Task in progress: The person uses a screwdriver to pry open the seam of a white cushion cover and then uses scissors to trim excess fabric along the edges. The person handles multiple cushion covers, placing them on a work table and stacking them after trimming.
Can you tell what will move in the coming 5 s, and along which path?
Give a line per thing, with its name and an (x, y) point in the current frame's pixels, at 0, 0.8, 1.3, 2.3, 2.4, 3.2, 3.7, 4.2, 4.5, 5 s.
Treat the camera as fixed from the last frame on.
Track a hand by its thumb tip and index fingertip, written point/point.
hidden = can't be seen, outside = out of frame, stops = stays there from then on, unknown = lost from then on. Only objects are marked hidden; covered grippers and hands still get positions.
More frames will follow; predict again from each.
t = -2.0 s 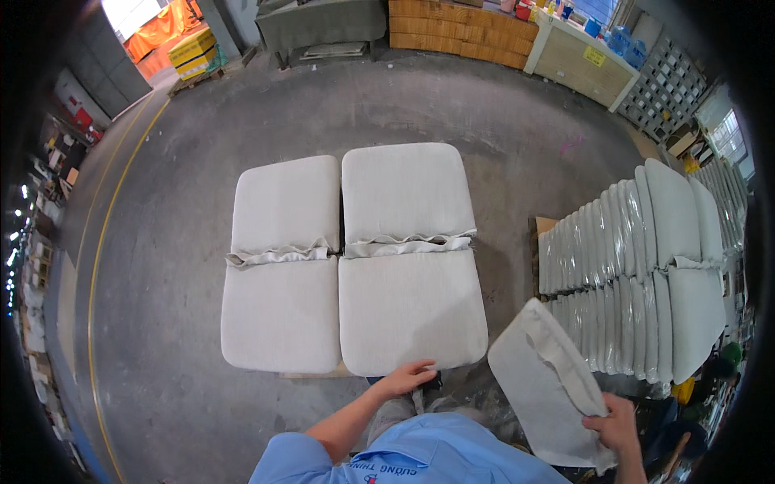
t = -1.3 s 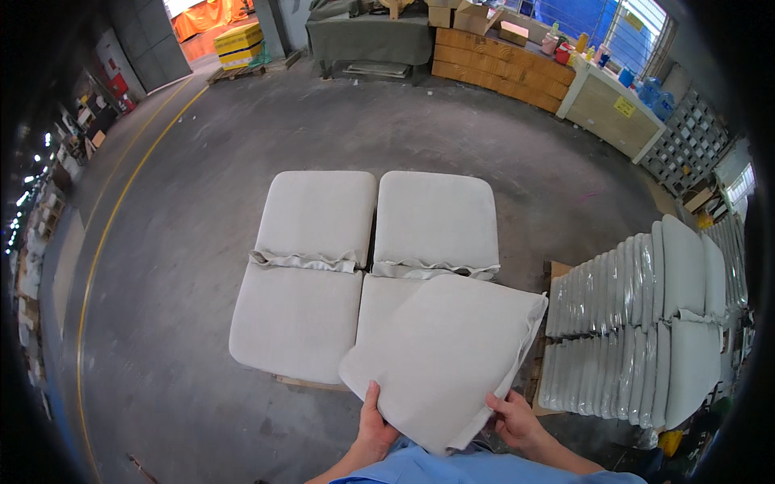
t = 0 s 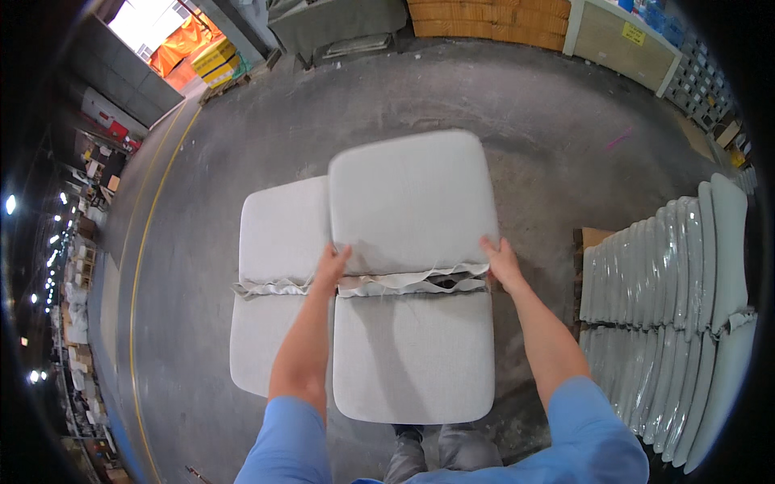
left hand: (354, 247)/(337, 240) (419, 471)/(413, 458) outside outside unknown
right hand: (481, 232)/(491, 239) (472, 262)/(484, 253) (323, 457)/(331, 449) outside outside outside outside outside outside unknown

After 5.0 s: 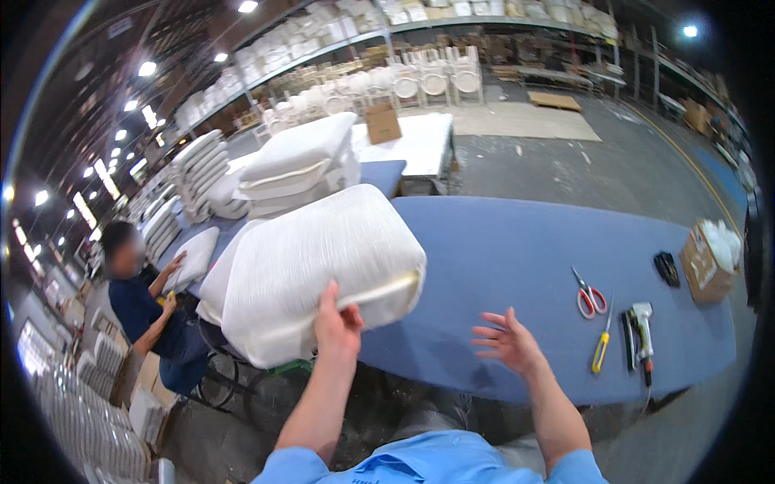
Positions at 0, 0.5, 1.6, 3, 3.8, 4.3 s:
white seat cushion: (321, 269) (451, 322) (473, 327) (471, 316) (465, 324) (454, 330)
red-handled scissors: (587, 293) (587, 293) (587, 293) hidden (553, 372) (433, 419)
left hand: (326, 282)/(338, 290) (465, 383)/(475, 395) (400, 395)/(389, 368) (402, 379)/(391, 372) (399, 382)/(384, 371) (394, 387)/(388, 384)
right hand: (510, 306)/(483, 319) (547, 343)/(529, 341) (556, 339)/(560, 350) unknown

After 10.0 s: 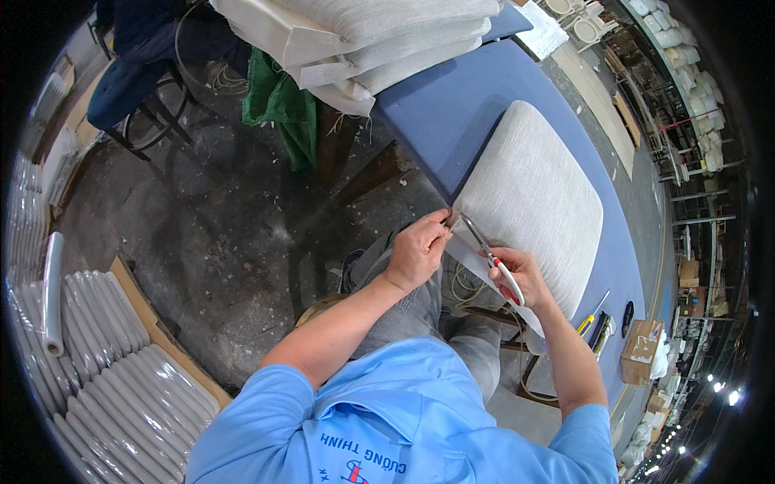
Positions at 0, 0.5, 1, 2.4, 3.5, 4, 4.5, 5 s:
left hand: (450, 234)/(447, 232) (449, 235)/(447, 232) (452, 237)/(451, 231) (466, 236)/(450, 214) (450, 226)/(451, 226) (448, 229)/(450, 228) (453, 236)/(454, 230) (454, 234)/(454, 228)

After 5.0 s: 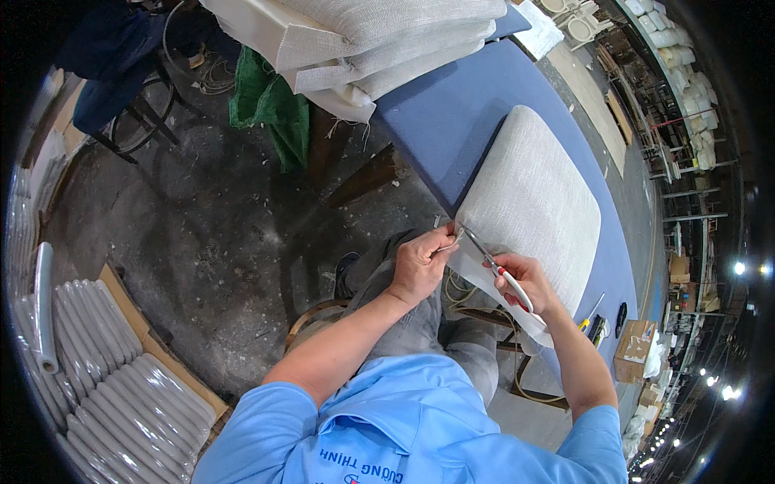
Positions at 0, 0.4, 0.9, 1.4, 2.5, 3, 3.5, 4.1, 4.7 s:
white seat cushion: (532, 209) (531, 210) (530, 210) (530, 214) (588, 212) (641, 256) (677, 294) stops
red-handled scissors: (495, 266) (495, 267) (497, 268) (504, 279) (581, 292) (591, 307) (636, 338) (639, 334) (640, 328)
left hand: (454, 245)/(454, 238) (451, 242)/(451, 236) (450, 243)/(449, 237) (454, 244)/(449, 232) (600, 171)/(597, 198) (668, 264)/(669, 249) (677, 278)/(688, 256) (681, 274)/(684, 261) (682, 273)/(681, 260)
right hand: (490, 279)/(486, 268) (492, 280)/(486, 270) (491, 283)/(488, 271) (499, 297)/(498, 277) (577, 285)/(585, 288) (594, 300)/(597, 296) (629, 363)/(631, 318) (638, 358)/(630, 316) (638, 354)/(635, 306)

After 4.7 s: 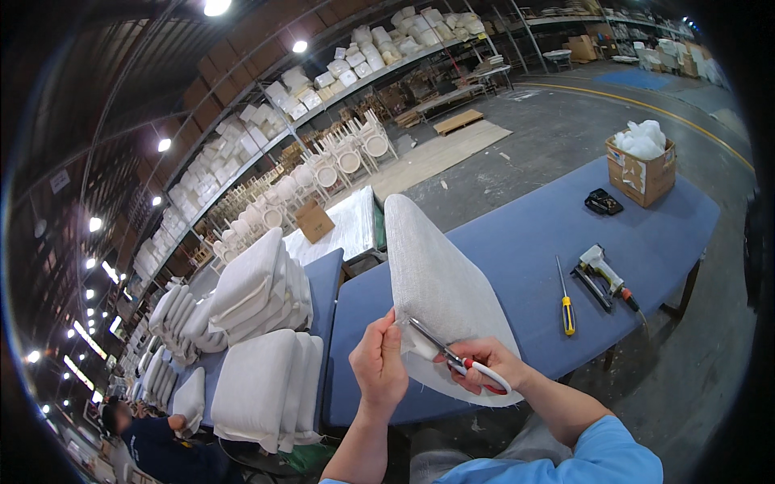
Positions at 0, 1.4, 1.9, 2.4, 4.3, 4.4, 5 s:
red-handled scissors: (458, 358) (459, 359) (463, 361) (461, 355) (465, 371) (464, 372) (475, 361)
left hand: (393, 325)/(395, 312) (396, 334)/(398, 322) (399, 333)/(402, 323) (408, 322)/(398, 292) (407, 337)/(396, 331) (405, 337)/(396, 332) (419, 333)/(407, 324)
right hand: (466, 377)/(437, 361) (461, 386)/(443, 367) (464, 390)/(452, 366) (463, 382)/(444, 360) (472, 396)/(452, 381) (471, 396)/(451, 382) (494, 379)/(456, 377)

